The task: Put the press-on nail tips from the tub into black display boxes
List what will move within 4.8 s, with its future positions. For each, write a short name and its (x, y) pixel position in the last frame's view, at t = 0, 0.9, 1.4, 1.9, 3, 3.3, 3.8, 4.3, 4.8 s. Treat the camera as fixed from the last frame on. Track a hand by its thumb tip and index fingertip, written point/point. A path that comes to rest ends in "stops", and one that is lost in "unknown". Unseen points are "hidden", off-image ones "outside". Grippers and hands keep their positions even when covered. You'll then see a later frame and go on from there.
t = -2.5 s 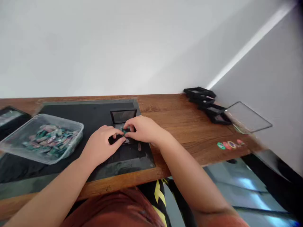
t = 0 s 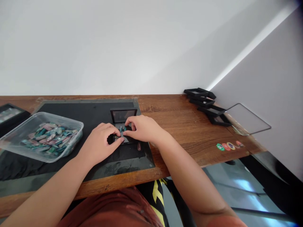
left hand: (123, 138)/(119, 138) (120, 136)/(116, 134) (118, 133)/(116, 132) (116, 128)/(115, 127) (122, 132)/(118, 118) (122, 134)/(120, 124) (120, 131)/(121, 129) (120, 132)/(120, 132) (121, 133)/(123, 130)
right hand: (125, 133)/(127, 128) (124, 133)/(126, 128) (124, 132)/(126, 127) (127, 130)/(125, 126) (121, 135)/(116, 130) (129, 130)/(127, 125) (133, 134)/(131, 129) stops

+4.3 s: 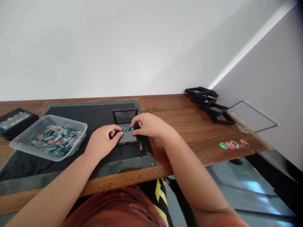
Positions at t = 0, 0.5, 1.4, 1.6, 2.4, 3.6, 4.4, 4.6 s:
right hand: (134, 133)/(133, 128) (133, 135)/(132, 130) (131, 129)/(130, 129) (130, 129)/(130, 128) (129, 134)/(129, 130) (125, 136)/(124, 134) (122, 133)/(119, 133) (121, 132)/(120, 133)

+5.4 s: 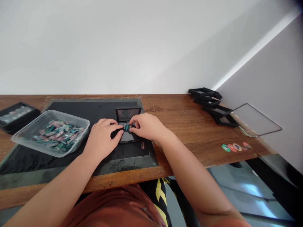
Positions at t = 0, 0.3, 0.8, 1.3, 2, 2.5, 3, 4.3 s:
left hand: (122, 131)/(122, 127) (122, 132)/(123, 130) (123, 131)/(122, 129) (120, 131)/(121, 130) (121, 130)/(120, 122) unknown
right hand: (131, 130)/(131, 127) (130, 129)/(129, 126) (133, 127)/(130, 129) (133, 130)/(135, 130) (135, 128)/(134, 127) (131, 127)/(133, 124) (131, 126)/(132, 123) (124, 120)/(125, 125)

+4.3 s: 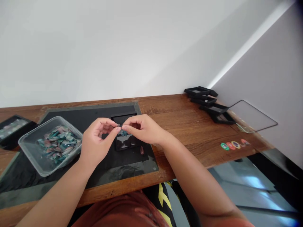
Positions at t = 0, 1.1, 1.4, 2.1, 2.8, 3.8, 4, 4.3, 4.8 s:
pink glittery press-on nail tip: (120, 127) (130, 134) (125, 133) (122, 134) (136, 127) (135, 130) stops
left hand: (119, 128)/(114, 125) (120, 131)/(119, 126) (123, 132)/(119, 127) (125, 130)/(123, 127) (110, 133)/(115, 128) (110, 133)/(115, 131) (112, 132)/(116, 130) (118, 136)/(121, 134) (123, 135)/(123, 131)
right hand: (122, 128)/(123, 132) (131, 137)/(131, 132) (125, 135)/(124, 132) (123, 138)/(125, 136) (137, 124)/(138, 128) (136, 136)/(134, 129) (136, 134)/(135, 130) (135, 134)/(133, 129) (135, 137)/(132, 128)

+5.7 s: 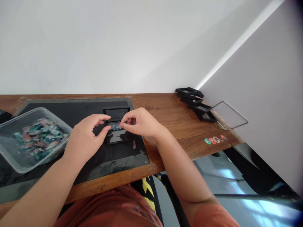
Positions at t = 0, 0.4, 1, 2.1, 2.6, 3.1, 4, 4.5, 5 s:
pink glittery press-on nail tip: (121, 126) hidden hidden (113, 128) (112, 126) (113, 129) (117, 136) stops
left hand: (109, 125)/(110, 119) (93, 134)/(103, 120) (97, 129)/(100, 114) (113, 130)/(105, 110) (116, 131)/(105, 108) (117, 132)/(107, 109) (108, 132)/(107, 134) (111, 133)/(109, 133) (111, 136)/(113, 135)
right hand: (122, 126)/(122, 128) (122, 137)/(122, 140) (117, 132)/(117, 127) (115, 128)/(116, 128) (115, 134)/(111, 124) (115, 136)/(110, 127) (122, 140)/(119, 133) (122, 140)/(118, 136) (122, 136)/(118, 137)

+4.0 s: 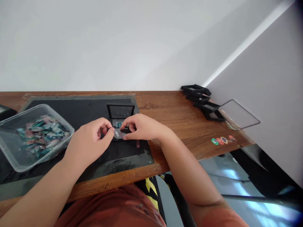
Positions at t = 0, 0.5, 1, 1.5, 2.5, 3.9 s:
pink glittery press-on nail tip: (120, 134) (120, 134) (120, 132) (120, 131) (114, 117) (94, 115)
left hand: (112, 130)/(110, 132) (114, 131)/(112, 131) (115, 134)/(116, 133) (116, 130)/(117, 132) (114, 121)/(115, 122) (101, 116)/(98, 115)
right hand: (125, 138)/(122, 131) (126, 138)/(121, 134) (126, 134)/(122, 135) (122, 131)/(122, 130) (115, 129)/(106, 109) (122, 136)/(116, 128)

